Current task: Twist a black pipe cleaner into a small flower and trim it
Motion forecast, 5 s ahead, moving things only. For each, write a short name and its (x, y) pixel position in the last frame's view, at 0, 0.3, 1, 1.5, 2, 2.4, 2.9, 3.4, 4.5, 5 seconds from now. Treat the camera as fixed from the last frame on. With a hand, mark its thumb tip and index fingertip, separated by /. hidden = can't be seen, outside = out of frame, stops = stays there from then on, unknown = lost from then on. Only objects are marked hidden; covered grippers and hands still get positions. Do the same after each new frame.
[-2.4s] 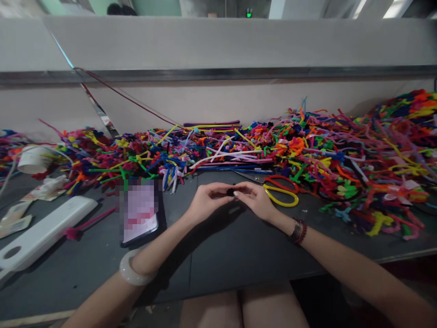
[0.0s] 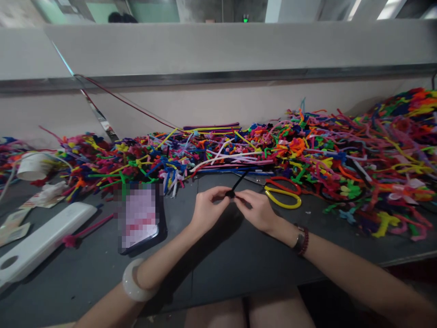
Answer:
black pipe cleaner flower: (231, 193) (232, 194) (231, 196) (233, 197) (234, 198) (232, 198) (232, 199) (234, 204) (232, 195) (232, 195)
left hand: (229, 198)/(232, 190) (228, 199)/(233, 191) (229, 200)/(236, 195) (228, 198)/(234, 194) (228, 200)/(236, 197) (227, 200)/(233, 195) (227, 202)/(235, 199) (229, 207)/(239, 208) (232, 198)/(232, 193) (229, 199)/(234, 194)
right hand: (238, 200)/(231, 196) (237, 202)/(232, 198) (238, 201)/(234, 200) (237, 202)/(237, 205) (238, 204)/(240, 209) (238, 203)/(237, 206) (238, 204)/(236, 206) (239, 208)/(237, 211) (237, 199)/(236, 200) (238, 199)/(235, 199)

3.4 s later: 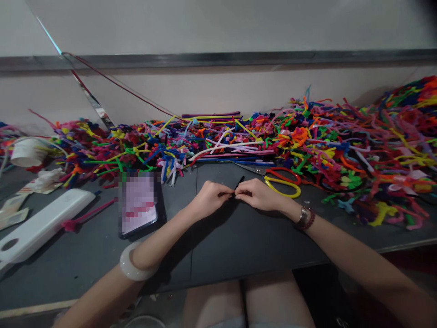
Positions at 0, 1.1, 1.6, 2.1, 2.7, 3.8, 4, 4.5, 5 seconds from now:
black pipe cleaner flower: (234, 192) (231, 183) (231, 183) (231, 185) (233, 195) (231, 184) (231, 184) (232, 189) (231, 185)
left hand: (229, 195)/(238, 196) (232, 186)/(232, 181) (228, 187)/(233, 182) (228, 188)/(234, 184) (231, 199)/(236, 196) (231, 187)/(233, 185) (229, 187)/(234, 185) (230, 191)/(235, 191) (228, 184)/(234, 183)
right hand: (238, 196)/(236, 199) (236, 187)/(235, 188) (237, 187)/(235, 188) (238, 188)/(235, 190) (238, 198)/(235, 200) (237, 187)/(235, 187) (237, 188)/(234, 188) (236, 192)/(234, 195) (236, 188)/(236, 190)

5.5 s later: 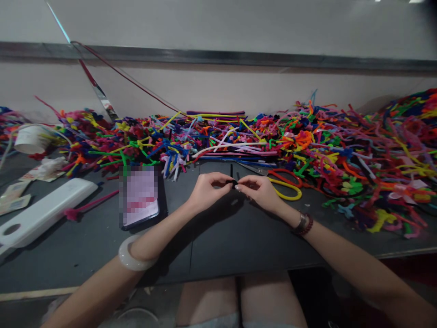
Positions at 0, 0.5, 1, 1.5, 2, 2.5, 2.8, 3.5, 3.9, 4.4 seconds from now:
black pipe cleaner flower: (233, 181) (234, 182) (233, 193) (234, 180) (233, 181) (234, 188) (234, 190) (234, 185) stops
left hand: (232, 185)/(235, 181) (232, 185)/(236, 182) (232, 193)/(236, 191) (234, 184)/(233, 179) (232, 184)/(236, 183) (231, 191)/(236, 192) (232, 192)/(236, 193) (231, 187)/(234, 187) stops
right hand: (238, 187)/(237, 187) (240, 186)/(236, 189) (238, 195)/(237, 197) (238, 187)/(237, 187) (239, 187)/(236, 188) (238, 193)/(236, 197) (237, 194)/(237, 197) (237, 188)/(237, 192) stops

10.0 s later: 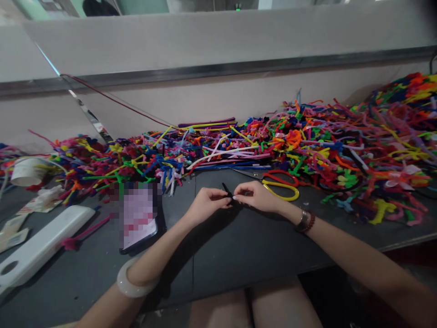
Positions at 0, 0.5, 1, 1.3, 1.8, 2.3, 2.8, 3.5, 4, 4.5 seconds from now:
left hand: (232, 200)/(233, 201) (231, 205)/(233, 210) (230, 192)/(229, 191) (230, 195)/(231, 194) (232, 197)/(233, 198) (225, 187)/(227, 187) (229, 192)/(229, 188) (229, 194)/(231, 194) (231, 196)/(233, 195) (230, 190)/(229, 188)
right hand: (235, 198)/(235, 200) (235, 203)/(235, 207) (234, 194)/(234, 196) (234, 195)/(235, 198) (234, 198)/(235, 201) (233, 193)/(235, 193) (235, 192)/(235, 192) (234, 195)/(233, 196) stops

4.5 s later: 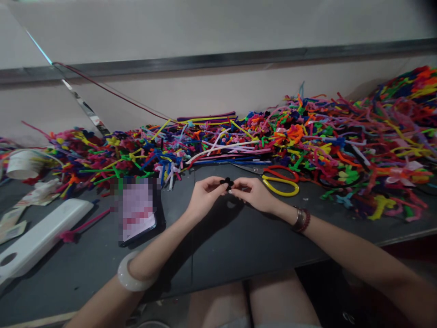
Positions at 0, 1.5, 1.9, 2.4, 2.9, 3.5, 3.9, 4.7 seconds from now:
left hand: (229, 185)/(228, 183) (231, 192)/(232, 195) (230, 194)/(234, 199) (226, 193)/(230, 199) (228, 192)/(229, 198) (227, 189)/(230, 187) (227, 190)/(232, 189) (225, 180)/(236, 186)

